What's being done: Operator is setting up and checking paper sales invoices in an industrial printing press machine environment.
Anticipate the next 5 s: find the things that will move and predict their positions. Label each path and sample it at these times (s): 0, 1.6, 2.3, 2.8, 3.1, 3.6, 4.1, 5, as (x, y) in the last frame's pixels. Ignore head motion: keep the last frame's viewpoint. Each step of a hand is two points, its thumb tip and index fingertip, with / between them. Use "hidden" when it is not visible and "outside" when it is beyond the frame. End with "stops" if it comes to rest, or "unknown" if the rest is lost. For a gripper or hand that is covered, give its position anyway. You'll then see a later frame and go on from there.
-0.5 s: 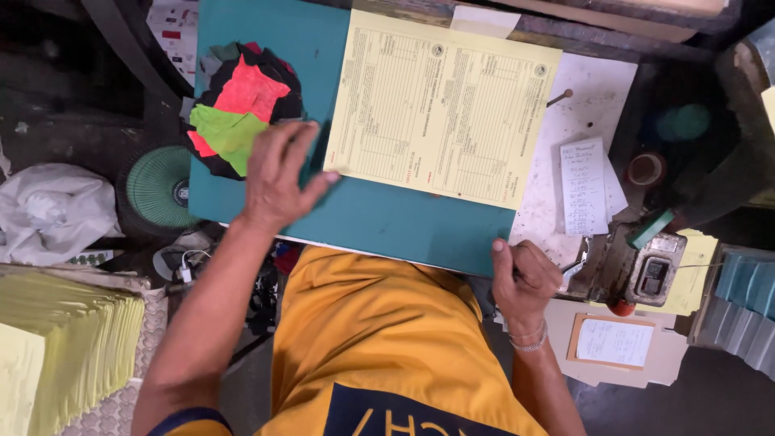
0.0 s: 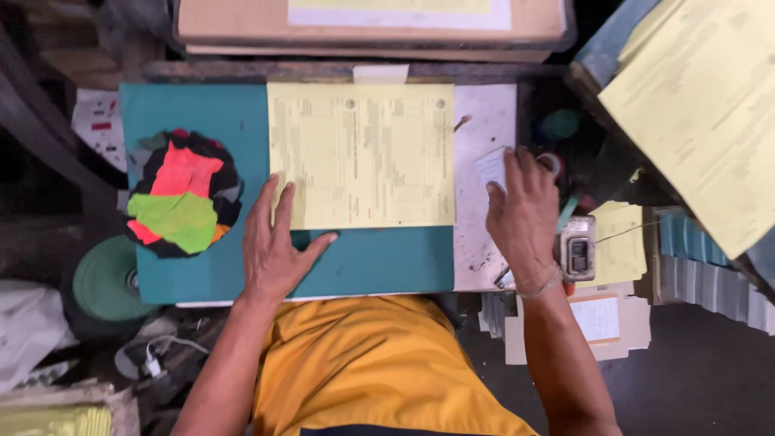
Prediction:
small white handwritten note: (494, 176) (477, 156) stops
metal press lever with reddish handle: hidden outside outside (37, 154) stops
yellow invoice sheet: (394, 5) (394, 5) (394, 5) hidden hidden hidden (354, 0) (350, 138)
yellow invoice sheet: (708, 115) (708, 115) (708, 115) (725, 100) (717, 107) (676, 118) outside hidden
left hand: (331, 236)/(289, 185) outside outside (183, 228)/(140, 216) (266, 207)/(272, 202) (363, 141)/(361, 120) (362, 77)/(347, 15) (337, 228)/(287, 173)
right hand: (493, 189)/(508, 154) (581, 117)/(593, 92) (523, 92)/(548, 51) (719, 201)/(713, 193) (703, 211)/(701, 212) (662, 217)/(653, 199) (505, 27)/(494, 24) (625, 136)/(635, 130)

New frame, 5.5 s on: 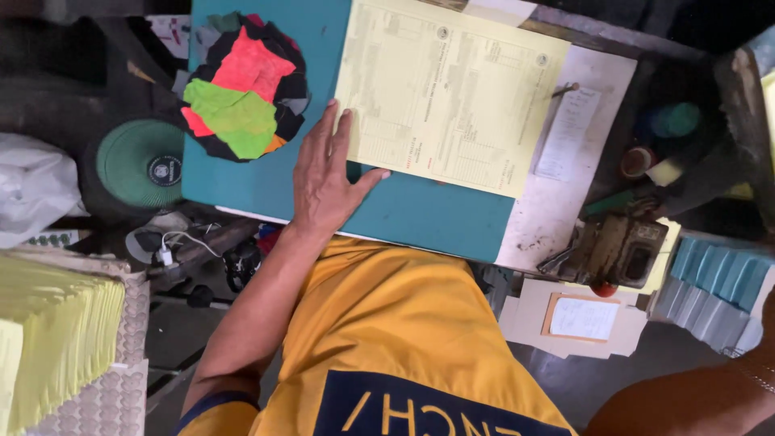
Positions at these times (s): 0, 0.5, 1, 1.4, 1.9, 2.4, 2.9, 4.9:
yellow invoice sheet: hidden hidden outside (413, 120) (466, 120) (466, 120) (466, 120) hidden
yellow invoice sheet: hidden outside outside outside hidden hidden hidden (448, 108)
left hand: (384, 175)/(344, 111) (426, 92)/(404, 29) outside (351, 180)/(365, 153) (387, 195)/(361, 117) (385, 194)/(354, 116) (462, 48)/outside (373, 157)/(339, 94)

